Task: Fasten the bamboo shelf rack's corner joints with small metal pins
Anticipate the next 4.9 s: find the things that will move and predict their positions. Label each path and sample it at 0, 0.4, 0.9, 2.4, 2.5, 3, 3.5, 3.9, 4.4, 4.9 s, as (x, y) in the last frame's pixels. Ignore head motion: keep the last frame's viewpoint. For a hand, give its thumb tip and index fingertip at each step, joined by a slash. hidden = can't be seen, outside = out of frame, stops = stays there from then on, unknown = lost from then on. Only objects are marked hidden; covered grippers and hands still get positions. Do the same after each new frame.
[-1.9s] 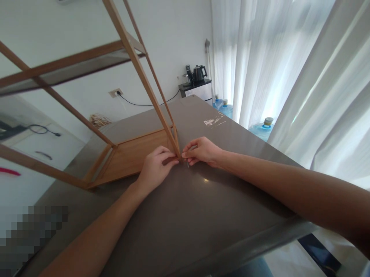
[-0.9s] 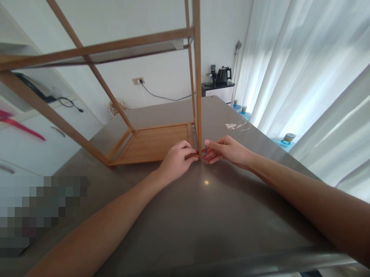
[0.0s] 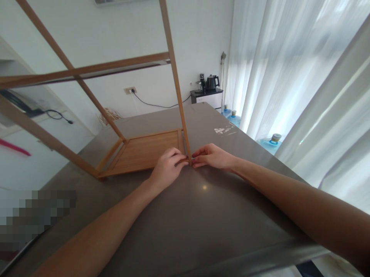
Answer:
small metal hex key: (193, 159) (194, 160) (197, 164) (192, 150) (191, 150) (190, 152) (190, 155) (189, 157) (188, 159) (188, 163)
left hand: (187, 161)/(188, 160) (186, 160)/(187, 158) (186, 160)/(187, 158) (190, 156)/(190, 152) (190, 156)/(190, 152) (189, 157)/(189, 152) (189, 157)/(189, 153) (185, 156)/(185, 157) (180, 150)/(182, 152) (178, 147)/(179, 148)
right hand: (193, 160)/(191, 159) (193, 158)/(191, 161) (192, 156)/(194, 164) (189, 155)/(190, 156) (189, 154)/(190, 150) (189, 156)/(187, 150) (192, 159)/(190, 156) (191, 163)/(190, 161) (186, 158)/(191, 165) (184, 155)/(187, 160)

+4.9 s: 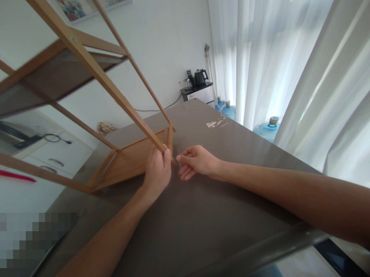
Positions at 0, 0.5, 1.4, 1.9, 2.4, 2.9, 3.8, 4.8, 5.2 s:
small metal hex key: (180, 165) (174, 162) (176, 152) (177, 157) (179, 165) (180, 164) (180, 162) (181, 162) hidden
left hand: (167, 150)/(169, 151) (165, 149)/(168, 150) (171, 153)/(173, 153) (169, 152)/(172, 153) (162, 147)/(165, 147) (165, 147)/(166, 148) (173, 154)/(175, 155) (173, 167)/(175, 165) (174, 165)/(177, 154)
right hand: (174, 158)/(179, 161) (181, 171)/(176, 167) (175, 148)/(182, 159) (180, 157)/(177, 159) (174, 158)/(178, 160) (175, 167)/(171, 163) (185, 162)/(179, 162) (184, 163)/(182, 166) (183, 162)/(180, 163)

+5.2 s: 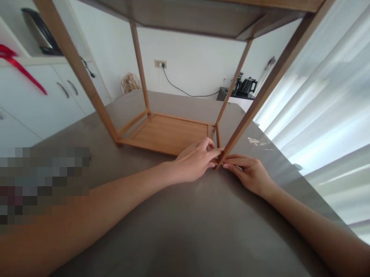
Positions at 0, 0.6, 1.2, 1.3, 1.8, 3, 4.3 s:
small metal hex key: hidden hidden (227, 163) (231, 170) (230, 175) (228, 175) (233, 160)
left hand: (215, 164)/(222, 153) (217, 166)/(226, 160) (223, 162)/(228, 155) (223, 162)/(227, 155) (221, 165)/(226, 161) (220, 165)/(225, 159) (215, 166)/(219, 159)
right hand: (226, 165)/(219, 164) (225, 165)/(219, 165) (229, 161)/(224, 168) (229, 160)/(226, 168) (224, 166)/(225, 166) (228, 171)/(222, 173) (237, 159)/(243, 159)

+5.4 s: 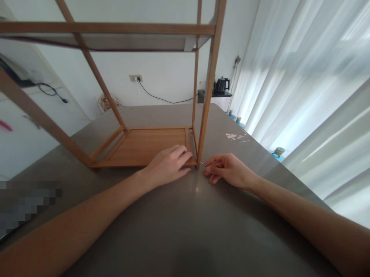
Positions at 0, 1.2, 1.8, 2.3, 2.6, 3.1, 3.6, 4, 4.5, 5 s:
small metal hex key: (203, 164) (203, 162) (207, 162) (205, 161) (206, 162) (206, 161) (206, 162) (207, 162) (212, 154) (214, 152)
right hand: (203, 170)/(207, 170) (206, 164)/(206, 167) (216, 164)/(210, 162) (209, 163)/(207, 160) (208, 166)/(209, 163) (212, 159)/(211, 162) (211, 165)/(209, 159) (214, 163)/(213, 163) (216, 157)/(215, 157) (219, 155)/(213, 152)

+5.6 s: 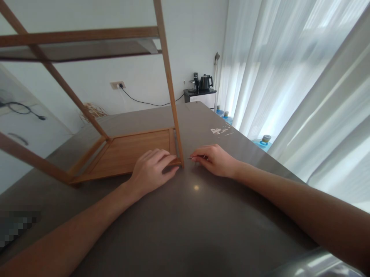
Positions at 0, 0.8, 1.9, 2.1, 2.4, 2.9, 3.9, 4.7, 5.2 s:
small metal hex key: (193, 157) (190, 165) (187, 152) (186, 158) (187, 160) (186, 159) (183, 161) (184, 161) hidden
left hand: (176, 166)/(175, 159) (183, 151)/(182, 149) (182, 151)/(182, 148) (177, 163)/(178, 154) (166, 167)/(166, 164) (167, 166)/(167, 163) (179, 162)/(181, 155) stops
right hand: (195, 159)/(192, 161) (187, 162)/(189, 168) (182, 151)/(187, 159) (182, 153)/(184, 150) (186, 159)/(184, 157) (186, 161)/(185, 160) (184, 159)/(182, 164) (186, 159)/(183, 163) (189, 161)/(183, 167)

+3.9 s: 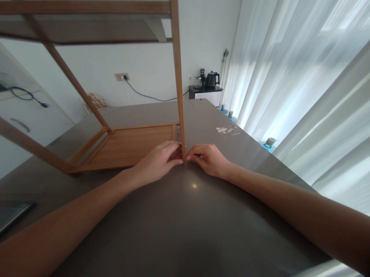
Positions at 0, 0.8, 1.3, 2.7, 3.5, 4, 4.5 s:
small metal hex key: (187, 158) (188, 159) hidden hidden (194, 152) (193, 154) (191, 156)
right hand: (189, 157)/(186, 161) (191, 157)/(187, 160) (193, 159)/(187, 164) (192, 159)/(189, 162) (195, 146)/(197, 148) (194, 146)/(197, 149) (195, 150)/(199, 151)

